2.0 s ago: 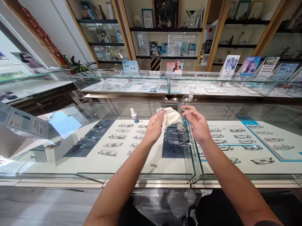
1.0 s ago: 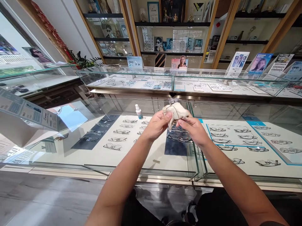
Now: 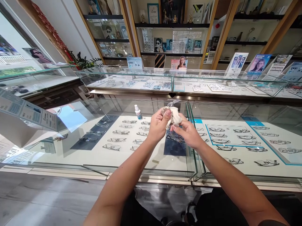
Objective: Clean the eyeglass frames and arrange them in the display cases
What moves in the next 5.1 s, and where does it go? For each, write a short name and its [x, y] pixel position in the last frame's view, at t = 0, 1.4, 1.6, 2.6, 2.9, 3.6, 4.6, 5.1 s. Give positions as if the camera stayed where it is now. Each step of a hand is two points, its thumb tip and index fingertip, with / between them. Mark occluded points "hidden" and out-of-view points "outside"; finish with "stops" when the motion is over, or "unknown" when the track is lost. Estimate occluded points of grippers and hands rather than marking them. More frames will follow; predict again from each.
cream cleaning cloth: [174, 116] hidden hidden [157, 111] stops
thin gold-rimmed eyeglasses: [170, 113] [181, 108] [191, 85] [182, 74] [183, 73] [186, 72] stops
left hand: [171, 110]/[172, 117] [185, 116]/[180, 96] [196, 102]/[190, 74] [177, 79]/[165, 70] [179, 79]/[166, 68] [178, 78]/[162, 66] [175, 76]/[163, 68] [177, 75]/[162, 66]
right hand: [171, 126]/[170, 132] [188, 109]/[189, 118] [201, 86]/[201, 98] [198, 81]/[202, 72] [200, 80]/[204, 70] [203, 79]/[207, 69] [203, 76]/[208, 67] [202, 77]/[206, 69]

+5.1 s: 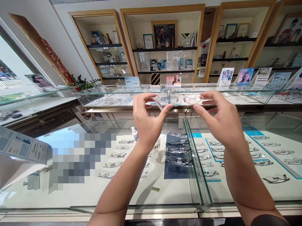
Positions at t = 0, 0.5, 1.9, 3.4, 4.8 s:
thin gold-rimmed eyeglasses: [179, 100] [180, 100] [176, 102] [174, 98] [174, 106]
left hand: [172, 104]/[157, 97] [172, 104]/[158, 97] [173, 106]/[156, 96] [169, 106]/[150, 96] [180, 113]/[171, 95]
right hand: [195, 105]/[198, 96] [196, 104]/[200, 95] [191, 107]/[196, 99] [199, 96]/[196, 96] [185, 109]/[186, 112]

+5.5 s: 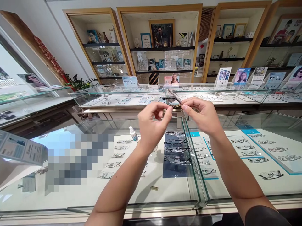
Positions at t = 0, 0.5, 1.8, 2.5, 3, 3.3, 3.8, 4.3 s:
thin gold-rimmed eyeglasses: [173, 99] [169, 98] [181, 166] [176, 170] stops
black-framed eyeglasses: [177, 150] [177, 150] hidden [182, 156] [178, 151] [177, 136] [183, 139] [183, 140]
left hand: [173, 108]/[169, 109] [177, 107]/[174, 110] [175, 168]/[176, 168] [176, 160]/[176, 157] [180, 152]/[178, 153] [177, 136]/[175, 137] [182, 141]/[181, 141] [182, 141]/[182, 141]
right hand: [181, 106]/[182, 110] [176, 112]/[171, 108] [202, 132]/[197, 129] [200, 132]/[196, 130] [196, 131]/[196, 128] [192, 134]/[193, 131] [191, 142]/[192, 133] [188, 140]/[190, 141]

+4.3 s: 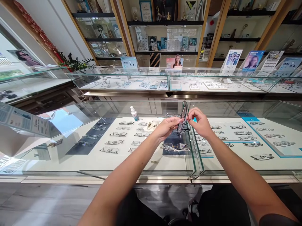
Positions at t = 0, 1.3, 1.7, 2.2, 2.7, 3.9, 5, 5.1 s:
black-framed eyeglasses: [183, 119] [181, 117] [180, 118] [177, 117] [178, 116] [185, 122] [178, 115] [177, 115]
left hand: [182, 120]/[182, 121] [181, 118]/[180, 119] [180, 120]/[177, 121] [176, 116]/[173, 118] [176, 117]/[174, 119] [184, 123]/[182, 126] [178, 117]/[175, 119] [178, 116]/[175, 119]
right hand: [187, 120]/[190, 120] [182, 123]/[184, 124] [193, 118]/[194, 122] [189, 115]/[188, 115] [188, 118]/[188, 117] [188, 115]/[185, 109] [185, 122]/[183, 120] [185, 123]/[182, 121]

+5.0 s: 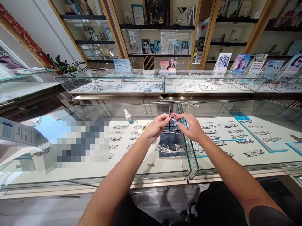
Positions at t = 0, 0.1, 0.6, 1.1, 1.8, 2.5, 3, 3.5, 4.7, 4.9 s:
black-framed eyeglasses: [171, 117] [171, 117] [171, 117] [171, 117] [174, 117] [176, 120] [174, 119] [173, 119] [181, 116] [181, 116]
left hand: [171, 118]/[169, 121] [171, 118]/[169, 121] [172, 118]/[170, 121] [173, 119]/[171, 121] [175, 121]/[172, 123] [173, 118]/[174, 120] [174, 120]/[174, 119] [173, 119]/[172, 119] [178, 126]/[179, 127] [178, 127]/[179, 127]
right hand: [179, 124]/[176, 121] [178, 124]/[176, 122] [177, 126]/[174, 123] [176, 126]/[173, 122] [172, 126]/[171, 122] [175, 125]/[176, 123] [171, 128]/[170, 125] [171, 130]/[169, 126] [183, 121]/[178, 123] [182, 122]/[178, 124]

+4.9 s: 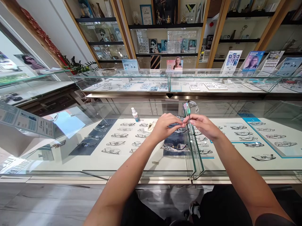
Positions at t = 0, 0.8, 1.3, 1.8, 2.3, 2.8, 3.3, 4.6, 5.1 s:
black-framed eyeglasses: [187, 116] [188, 116] [191, 112] [191, 111] [179, 121] [179, 123] [182, 116] [187, 115] [187, 115]
small white spray bottle: [135, 115] [135, 115] [134, 114] [157, 112] [171, 120] [170, 121] [170, 122] [136, 114] hidden
left hand: [184, 126]/[185, 127] [181, 125]/[184, 127] [139, 111]/[126, 110] [159, 107]/[160, 110] [172, 112]/[172, 125] [172, 114]/[172, 123] [176, 117]/[172, 126] [141, 115]/[137, 113] [143, 107]/[138, 104]
right hand: [188, 121]/[184, 123] [189, 120]/[184, 122] [193, 114]/[186, 117] [192, 113]/[186, 118] [181, 122]/[175, 128] [179, 124]/[174, 130] [183, 119]/[177, 125] [187, 115]/[182, 120] [187, 115]/[182, 119]

